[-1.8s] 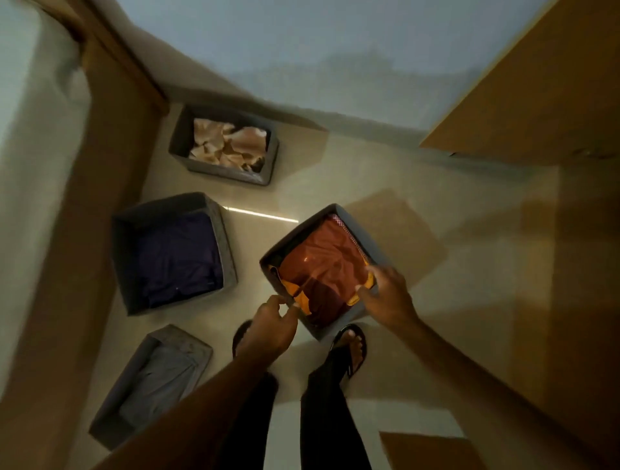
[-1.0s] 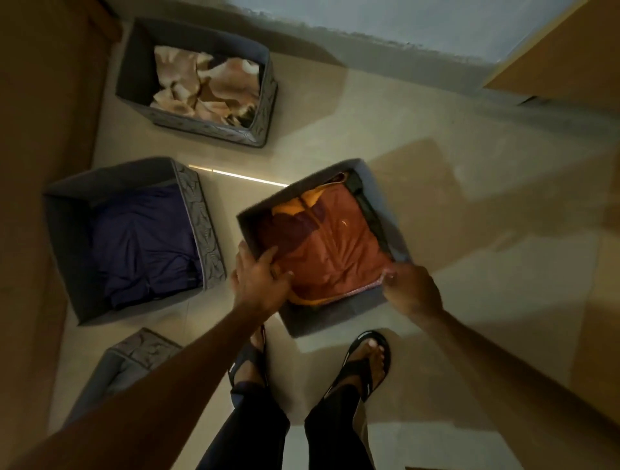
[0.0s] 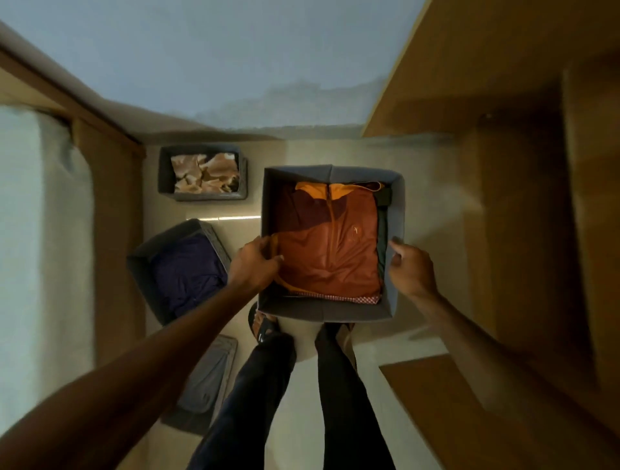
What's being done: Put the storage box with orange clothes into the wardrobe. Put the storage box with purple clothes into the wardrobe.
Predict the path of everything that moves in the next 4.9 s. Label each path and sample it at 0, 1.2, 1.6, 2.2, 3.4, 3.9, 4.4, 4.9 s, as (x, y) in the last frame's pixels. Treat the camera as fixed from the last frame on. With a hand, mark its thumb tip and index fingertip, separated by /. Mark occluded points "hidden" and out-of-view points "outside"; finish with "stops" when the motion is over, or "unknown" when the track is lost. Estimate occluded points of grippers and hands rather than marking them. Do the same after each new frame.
storage box with orange clothes: (330, 243) outside outside outside outside outside outside outside

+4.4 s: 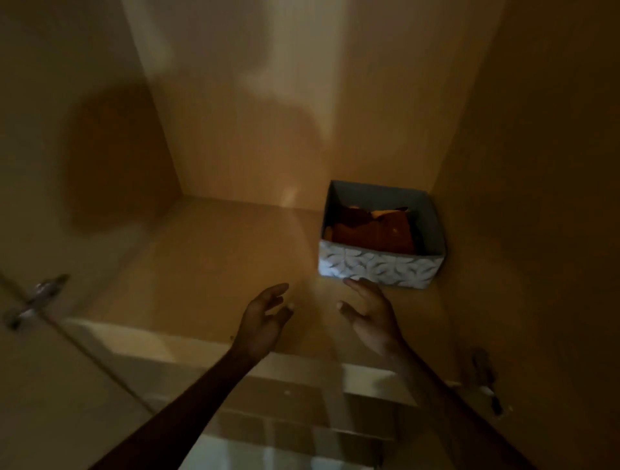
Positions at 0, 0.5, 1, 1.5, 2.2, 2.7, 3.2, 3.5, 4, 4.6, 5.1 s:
left hand: (289, 309)/(288, 289) outside unknown
right hand: (338, 304)/(343, 280) outside/(111, 460) outside unknown

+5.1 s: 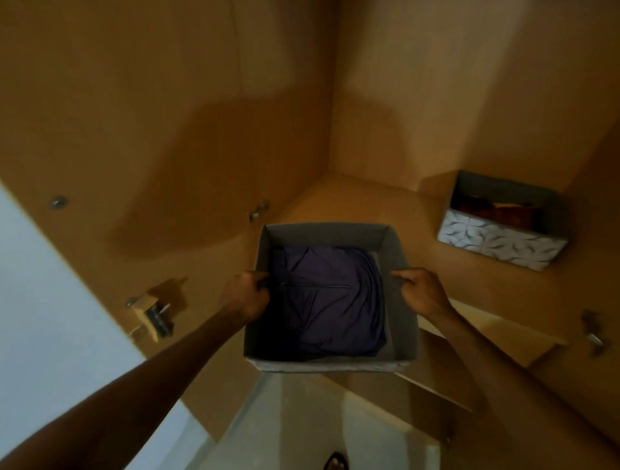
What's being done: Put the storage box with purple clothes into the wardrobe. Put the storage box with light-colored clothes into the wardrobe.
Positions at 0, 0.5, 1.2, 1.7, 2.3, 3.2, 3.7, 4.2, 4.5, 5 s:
storage box with purple clothes: (329, 298) (369, 243) (367, 209) (374, 214) (395, 200) (400, 194) (400, 192) (405, 193) stops
left hand: (262, 289)/(275, 281) (330, 213)/(330, 217) (333, 219)/(339, 208) (329, 209)/(333, 208) (365, 218)/(357, 187) (374, 214)/(369, 180) (372, 205)/(367, 184) (311, 241)/(311, 230) (256, 286)/(254, 278) outside
right hand: (409, 285)/(391, 275) (437, 237)/(427, 238) (383, 215)/(390, 224) (410, 230)/(415, 234) (405, 223)/(422, 205) (409, 224)/(422, 188) (404, 220)/(416, 194) (347, 241)/(350, 230) (300, 278)/(297, 268) (232, 417)/(217, 410)

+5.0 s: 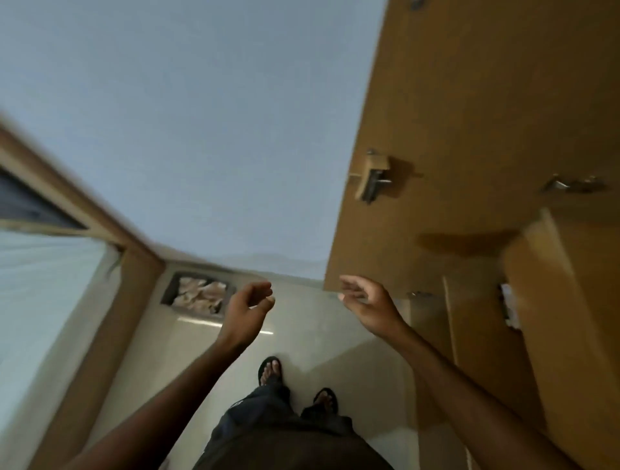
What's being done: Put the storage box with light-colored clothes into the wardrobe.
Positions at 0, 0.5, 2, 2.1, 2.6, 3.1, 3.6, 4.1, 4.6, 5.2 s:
storage box with light-colored clothes: (199, 296) (199, 296) (194, 291) (194, 292) (185, 298) (217, 331) (359, 348) (531, 306) outside outside
left hand: (271, 299)/(272, 286) (99, 338)/(98, 327) (186, 300)/(189, 304) (185, 301)/(186, 301) (163, 306)/(167, 298) (181, 325)/(191, 319) (332, 316)/(344, 308) (514, 256)/(524, 261) outside/(613, 232) outside
right hand: (341, 297)/(341, 281) (165, 299)/(163, 286) (205, 285)/(212, 286) (209, 285)/(214, 288) (210, 301)/(212, 303) (246, 355)/(250, 356) (386, 410)/(397, 385) (585, 373)/(605, 349) outside outside

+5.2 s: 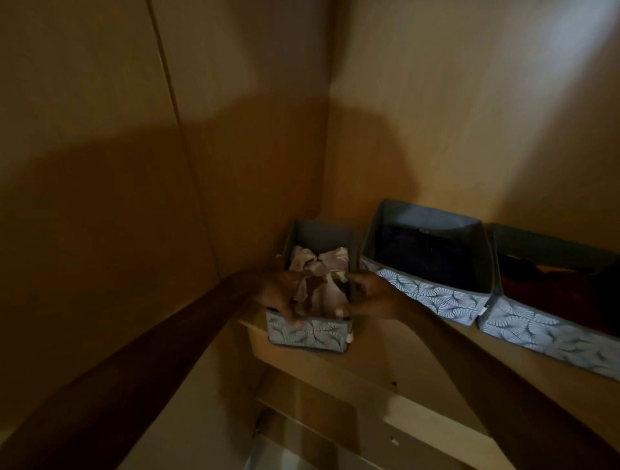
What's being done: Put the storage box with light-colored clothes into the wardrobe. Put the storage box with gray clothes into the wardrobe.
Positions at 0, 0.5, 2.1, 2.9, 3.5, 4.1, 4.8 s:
storage box with light-colored clothes: (315, 286) (320, 261) (333, 228) (329, 236) stops
left hand: (300, 321)/(309, 280) (285, 299)/(290, 268) (320, 257)/(303, 229) (264, 357)/(263, 341) outside unknown
right hand: (333, 313)/(340, 278) (339, 299)/(332, 263) (334, 282)/(337, 240) (305, 346)/(314, 321) outside unknown

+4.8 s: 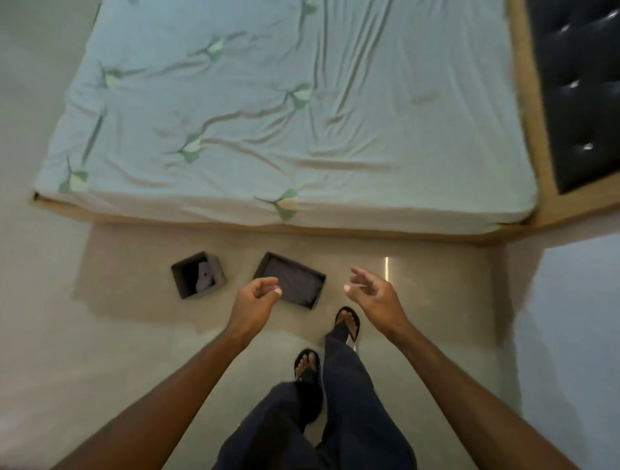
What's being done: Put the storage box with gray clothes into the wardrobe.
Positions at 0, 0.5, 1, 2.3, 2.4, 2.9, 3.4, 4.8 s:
storage box with gray clothes: (291, 280) (291, 280) (285, 281) (464, 316) (486, 331) outside outside hidden
left hand: (279, 293)/(279, 284) (283, 291)/(282, 294) (282, 295)/(278, 299) (417, 300)/(439, 270) (440, 304)/(469, 278) (573, 449)/outside outside unknown
right hand: (345, 287)/(350, 268) (308, 277)/(313, 267) (298, 273)/(298, 270) (513, 373)/(509, 347) (527, 398)/(528, 370) outside outside unknown

